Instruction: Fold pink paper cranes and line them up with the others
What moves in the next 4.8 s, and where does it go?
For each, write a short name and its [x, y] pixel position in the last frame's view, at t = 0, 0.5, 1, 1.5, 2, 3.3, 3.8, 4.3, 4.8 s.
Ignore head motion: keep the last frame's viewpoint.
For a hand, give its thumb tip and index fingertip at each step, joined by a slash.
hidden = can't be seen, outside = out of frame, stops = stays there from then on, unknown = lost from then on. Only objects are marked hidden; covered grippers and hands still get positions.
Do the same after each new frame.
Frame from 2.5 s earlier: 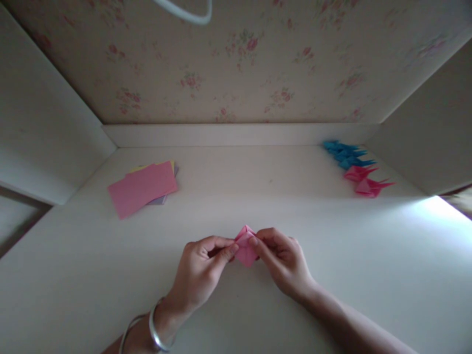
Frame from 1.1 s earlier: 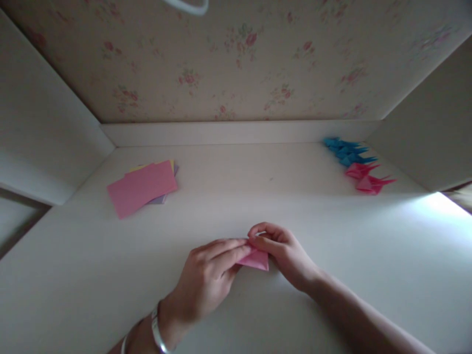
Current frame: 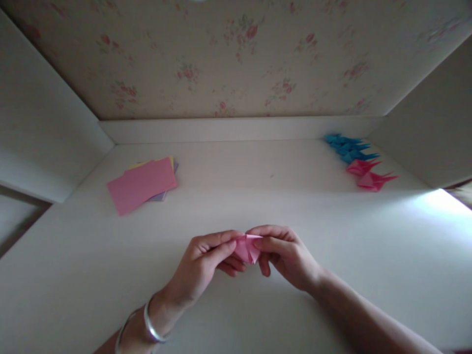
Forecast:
pink origami crane: [248, 248] [250, 246] [246, 240] [244, 236] [246, 235] [240, 250] [246, 243] [242, 245] [246, 237]
left hand: [237, 242]/[247, 238] [242, 252]/[251, 238] [236, 242]/[245, 237] [232, 235]/[238, 236] [240, 245]/[250, 235] [240, 241]/[246, 244] [245, 247]/[247, 245] [240, 240]/[238, 238] [246, 246]/[251, 231]
right hand: [254, 242]/[245, 241] [256, 238]/[247, 241] [254, 232]/[244, 243] [250, 251]/[245, 250] [253, 238]/[245, 241] [247, 244]/[246, 249] [249, 233]/[253, 235] [249, 242]/[244, 229] [249, 241]/[246, 230]

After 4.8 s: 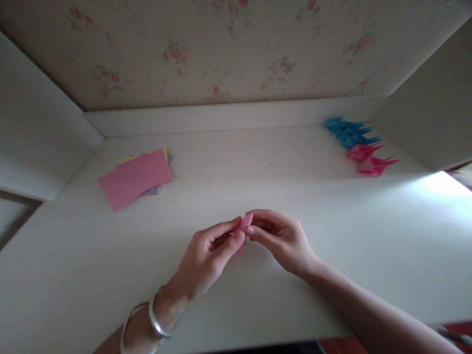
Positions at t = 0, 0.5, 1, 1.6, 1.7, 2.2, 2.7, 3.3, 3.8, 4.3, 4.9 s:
pink origami crane: [244, 227] [240, 231] [228, 227] [231, 230] [235, 227] [239, 222] [240, 224] [241, 226] [241, 228] [244, 234] [245, 237]
left hand: [244, 236]/[249, 221] [244, 240]/[247, 222] [234, 222]/[243, 228] [237, 228]/[231, 220] [238, 229]/[235, 219] [234, 229]/[239, 220] [235, 228]/[239, 225] [236, 230]/[240, 228] [235, 231]/[246, 224] [239, 235]/[246, 233] [245, 239]/[240, 266]
right hand: [247, 231]/[244, 220] [245, 233]/[240, 226] [244, 235]/[240, 230] [242, 237]/[236, 224] [245, 231]/[240, 220] [247, 228]/[241, 222] [246, 232]/[238, 230] [243, 227]/[242, 227] [243, 226]/[237, 235] [245, 229]/[241, 240] [245, 232]/[243, 242]

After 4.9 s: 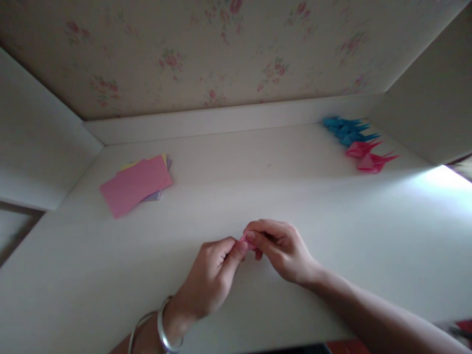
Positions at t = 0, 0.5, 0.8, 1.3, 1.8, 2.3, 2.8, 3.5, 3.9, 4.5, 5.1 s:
pink origami crane: [247, 241] [245, 240] [244, 238] [245, 237] [246, 235] [248, 239] [247, 234] [243, 232] [244, 231] [247, 227] [244, 232]
left hand: [247, 243]/[243, 270] [244, 238]/[250, 259] [245, 237]/[257, 257] [246, 238]/[249, 261] [239, 236]/[241, 260] [241, 243]/[243, 260] [235, 239]/[237, 261] [232, 235]/[234, 258] [235, 234]/[236, 257] [239, 236]/[241, 226] [236, 234]/[242, 235]
right hand: [246, 235]/[244, 246] [245, 235]/[240, 242] [243, 234]/[243, 250] [244, 233]/[243, 247] [247, 227]/[245, 241] [246, 229]/[250, 250] [243, 238]/[257, 264] [249, 226]/[266, 259] [252, 228]/[267, 260] [258, 218]/[252, 237] [253, 231]/[248, 231]

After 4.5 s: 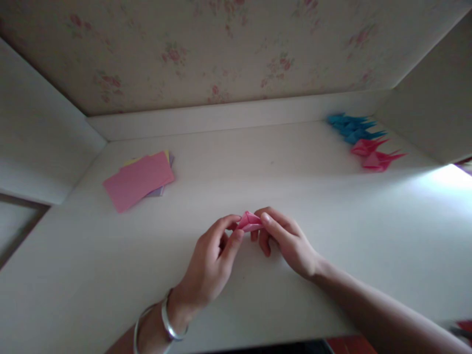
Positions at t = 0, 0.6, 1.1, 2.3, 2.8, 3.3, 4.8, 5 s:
pink origami crane: [249, 222] [246, 227] [247, 232] [239, 214] [239, 210] [243, 213] [244, 218] [245, 220]
left hand: [241, 231]/[243, 222] [238, 230]/[243, 231] [236, 231]/[243, 230] [215, 212]/[220, 217] [211, 210]/[216, 213] [223, 216]/[221, 210] [224, 218]/[225, 214] [226, 217]/[226, 217]
right hand: [260, 213]/[254, 233] [255, 226]/[250, 226] [252, 228]/[245, 227] [267, 205]/[262, 210] [269, 204]/[262, 207] [264, 209]/[261, 208] [265, 214]/[260, 207] [262, 208]/[261, 206]

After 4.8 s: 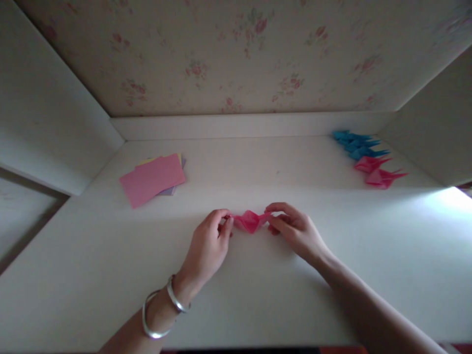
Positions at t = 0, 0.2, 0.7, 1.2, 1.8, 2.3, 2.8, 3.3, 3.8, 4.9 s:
pink origami crane: [250, 221] [251, 223] [252, 222] [254, 226] [257, 229] [260, 230] [261, 233] [321, 217] [395, 197] hidden
left hand: [232, 219]/[232, 216] [234, 218]/[233, 219] [235, 220]/[237, 217] [231, 226]/[240, 223] [236, 222]/[240, 218] [241, 228]/[246, 222] [250, 236]/[257, 231] [250, 236]/[253, 224] stops
right hand: [270, 220]/[266, 212] [268, 214]/[266, 212] [270, 212]/[268, 211] [271, 216]/[267, 213] [276, 218]/[274, 213] [272, 222]/[266, 219] [270, 226]/[259, 228] [332, 214]/[325, 217] [409, 192]/[404, 196] unknown

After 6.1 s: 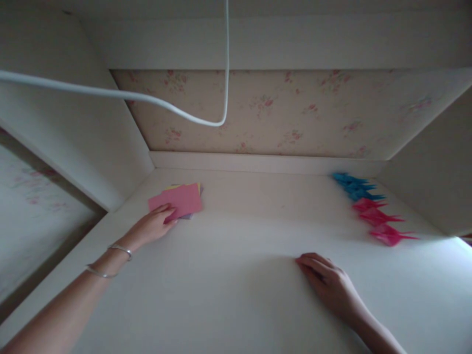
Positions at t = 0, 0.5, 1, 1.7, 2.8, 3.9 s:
pink paper sheet: [176, 202] [173, 206] [174, 208] [168, 193] [255, 244] [257, 234]
left hand: [178, 219]/[179, 212] [178, 224]/[179, 215] [177, 226]/[177, 214] [166, 202]/[163, 198] [238, 238]/[236, 240] [241, 249]/[245, 244]
right hand: [305, 265]/[297, 265] [305, 265]/[297, 265] [304, 265]/[297, 265] [304, 259]/[297, 259] [282, 241]/[280, 238] [281, 244]/[278, 249]

